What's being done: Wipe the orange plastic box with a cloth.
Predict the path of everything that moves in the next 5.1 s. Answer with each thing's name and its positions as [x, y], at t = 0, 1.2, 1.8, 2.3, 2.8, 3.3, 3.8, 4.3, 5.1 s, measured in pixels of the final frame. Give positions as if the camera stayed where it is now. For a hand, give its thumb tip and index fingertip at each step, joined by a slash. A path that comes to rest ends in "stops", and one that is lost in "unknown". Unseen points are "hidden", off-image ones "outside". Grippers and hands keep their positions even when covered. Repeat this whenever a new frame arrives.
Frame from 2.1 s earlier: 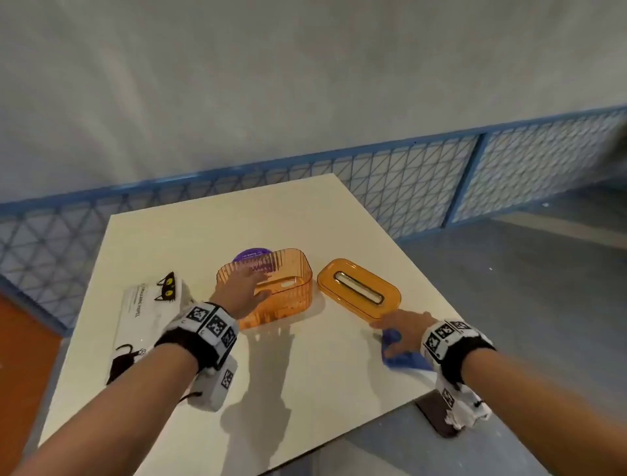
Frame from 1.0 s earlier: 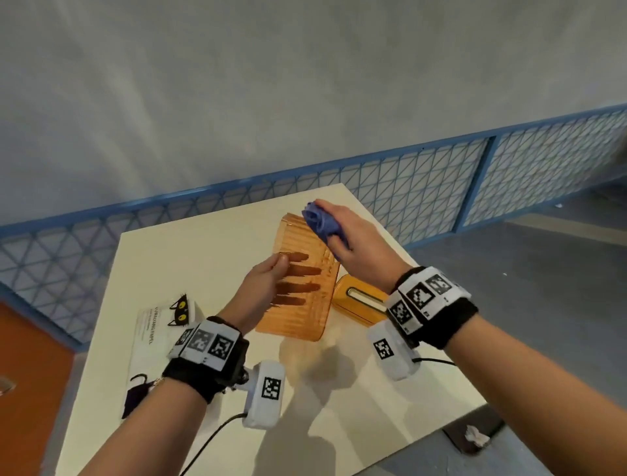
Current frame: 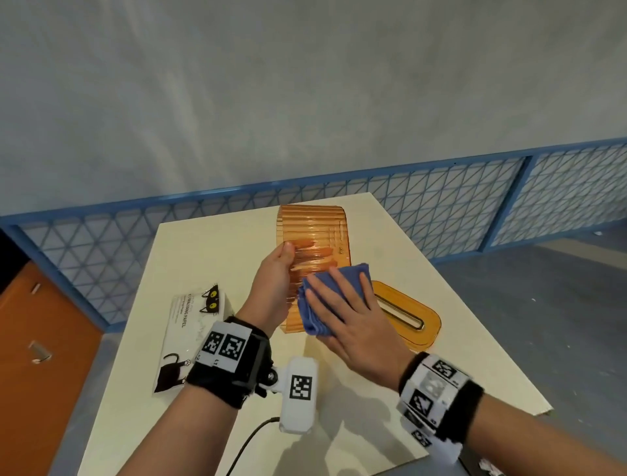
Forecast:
orange ribbed plastic box: [313, 263] [312, 336] [279, 298] [293, 290] [282, 304] [279, 291] [284, 293] [278, 292] [273, 272]
blue cloth: [331, 296] [305, 277] [285, 253] [298, 234] [279, 334] [274, 277] [277, 272] [283, 265] [297, 205]
left hand: [288, 241]/[314, 244] [276, 245]/[318, 255] [261, 237]/[301, 252] [285, 255]/[317, 255] [250, 262]/[293, 282] [260, 260]/[280, 253] [273, 288]/[286, 265] [258, 246]/[282, 237] [274, 277]/[290, 255]
right hand: [318, 336]/[307, 288] [302, 301]/[290, 261] [283, 256]/[273, 237] [298, 235]/[279, 216] [282, 355]/[264, 334] [270, 292]/[256, 246] [276, 292]/[261, 240] [279, 287]/[264, 244] [288, 200]/[273, 193]

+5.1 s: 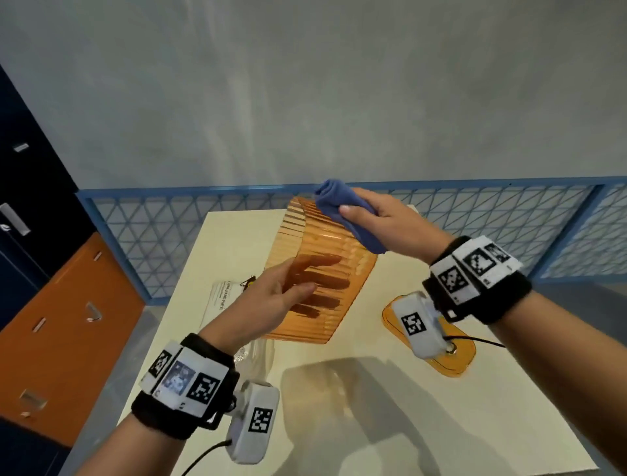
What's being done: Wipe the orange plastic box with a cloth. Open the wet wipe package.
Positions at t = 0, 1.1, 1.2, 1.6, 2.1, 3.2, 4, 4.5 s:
orange ribbed plastic box: [315, 272] [333, 287] [329, 303] [327, 295] [331, 296] [318, 317] [340, 318] [345, 323]
blue cloth: [346, 211] [369, 224] [359, 235] [347, 249] [334, 245] [408, 378] [411, 378] [404, 378]
wet wipe package with black cat print: [231, 314] [231, 314] [231, 314] [231, 314] [231, 314] [231, 314] [231, 314] [240, 325]
left hand: [316, 277]/[334, 258] [340, 299]/[353, 268] [343, 287]/[353, 269] [338, 295]/[352, 279] [341, 290]/[356, 272] [371, 311]/[375, 323] [381, 333]/[371, 320] [257, 348]/[243, 305]
right hand: [337, 205]/[324, 196] [364, 208]/[346, 222] [351, 225]/[339, 232] [339, 240]/[332, 252] [326, 241]/[320, 244] [395, 373]/[397, 355] [407, 391]/[400, 370] [300, 315]/[295, 315]

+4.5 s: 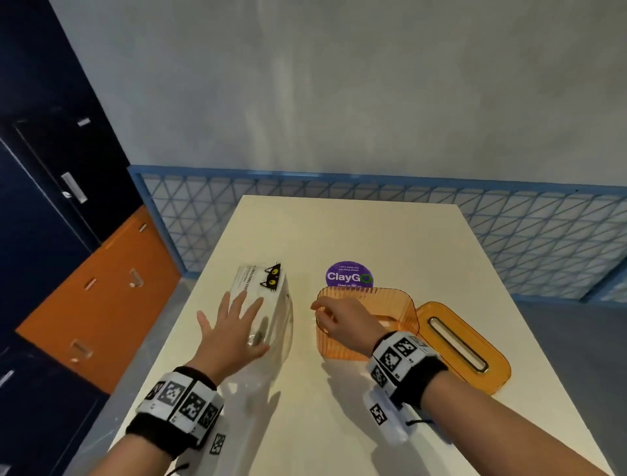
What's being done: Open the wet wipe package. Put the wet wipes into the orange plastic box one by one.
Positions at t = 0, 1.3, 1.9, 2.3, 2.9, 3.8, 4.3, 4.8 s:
orange ribbed plastic box: [370, 320] [370, 320] [370, 320] [370, 320] [370, 320] [352, 335] [344, 335] [344, 335]
wet wipe package with black cat print: [257, 312] [226, 323] [206, 319] [203, 315] [222, 317] [230, 313] stops
white wet wipe: hidden [242, 308] [242, 308] [242, 308] [242, 308] [246, 300] [278, 256] [274, 258]
left hand: [272, 337]/[262, 291] [187, 336]/[193, 333] [188, 326]/[200, 327] [185, 331]/[199, 328] [202, 328]/[208, 318] [256, 303]/[259, 300] [259, 272]/[259, 279] [263, 285]/[238, 255]
right hand: [318, 310]/[313, 308] [284, 318]/[284, 322] [251, 266]/[255, 259] [230, 265]/[241, 273] [297, 263]/[303, 258] [399, 318]/[392, 302] [332, 241]/[321, 270] [295, 245]/[289, 236]

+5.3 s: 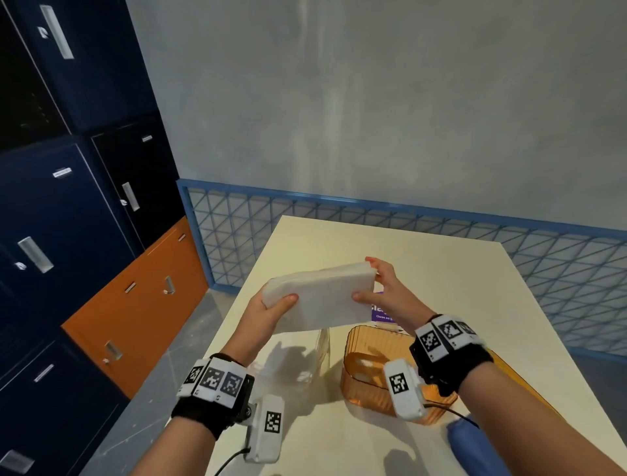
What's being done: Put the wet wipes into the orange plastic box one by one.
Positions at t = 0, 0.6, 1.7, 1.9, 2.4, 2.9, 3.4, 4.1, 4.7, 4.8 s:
white wet wipe: [319, 296] [295, 318] [402, 351] [402, 360] [402, 363] [401, 366] [386, 371] stops
white wet wipe: hidden [301, 328] [301, 328] [301, 328] [301, 328] [301, 328] [305, 319] [298, 326] [330, 292] [343, 300]
left hand: [295, 293]/[294, 281] [284, 320]/[268, 305] [371, 336]/[360, 342] [368, 341]/[354, 332] [371, 350]/[367, 335] [372, 354]/[370, 352] [324, 329]/[303, 318] [305, 331]/[302, 324] [296, 308]/[304, 301] [306, 328]/[320, 309]
right hand: [349, 294]/[359, 263] [326, 321]/[324, 293] [434, 358]/[436, 357] [431, 362]/[431, 365] [428, 359]/[429, 347] [421, 370]/[420, 369] [445, 359]/[445, 351] [448, 361]/[444, 350] [376, 274]/[365, 300] [359, 263]/[346, 295]

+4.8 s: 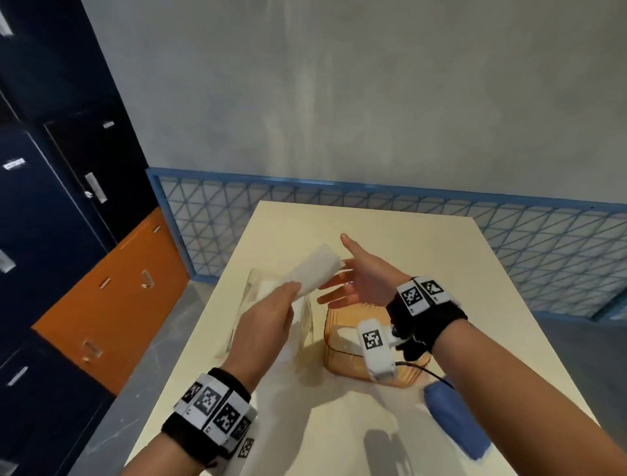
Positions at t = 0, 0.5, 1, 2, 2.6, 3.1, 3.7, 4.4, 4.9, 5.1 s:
white wet wipe: [312, 272] [304, 261] [276, 286] [294, 279] [373, 331] [375, 340] [373, 343] stops
white wet wipe: hidden [273, 320] [273, 320] [273, 320] [273, 320] [273, 320] [273, 320] [276, 307] stops
left hand: [284, 307]/[297, 289] [247, 298]/[228, 278] [238, 294]/[242, 280] [256, 280]/[255, 289] [330, 311]/[333, 310] [331, 325]/[337, 319] [357, 350]/[346, 343] [302, 314]/[283, 302] [295, 321]/[285, 304] [293, 323]/[283, 303]
right hand: [333, 241]/[322, 273] [311, 247]/[307, 241] [309, 277]/[304, 261] [330, 274]/[331, 269] [403, 333]/[411, 332] [403, 333]/[407, 331] [395, 350]/[392, 343] [424, 340]/[421, 324] stops

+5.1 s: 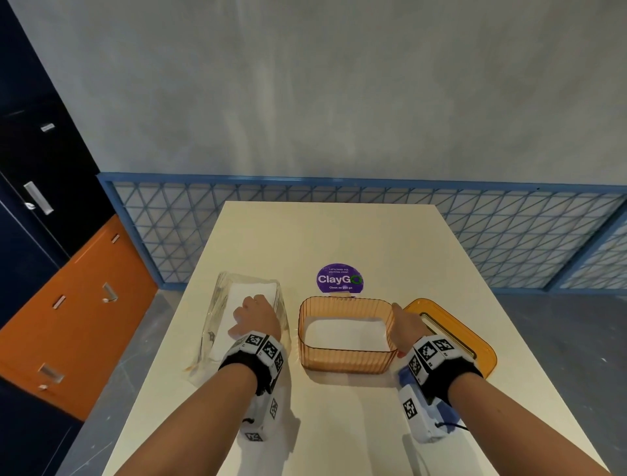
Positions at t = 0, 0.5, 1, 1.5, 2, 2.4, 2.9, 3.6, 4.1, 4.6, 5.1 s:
white wet wipe: [245, 310] [244, 310] [252, 262] [271, 286] [240, 302] [249, 307] [348, 321] [349, 333] stops
left hand: [268, 323]/[256, 304] [260, 326]/[252, 302] [238, 273]/[233, 283] [236, 302]/[225, 284] [203, 314]/[208, 301] [211, 313]/[216, 310] [303, 312]/[310, 314] [324, 317]/[323, 318] [309, 296]/[312, 294] [275, 324]/[251, 312] [256, 326]/[255, 314]
right hand: [396, 329]/[394, 308] [398, 327]/[395, 305] [337, 271]/[338, 277] [283, 272]/[277, 267] [271, 292]/[267, 280] [282, 302]/[280, 290] [374, 313]/[377, 319] [369, 326]/[365, 315] [384, 301]/[381, 303] [396, 322]/[395, 314] [395, 322]/[394, 316]

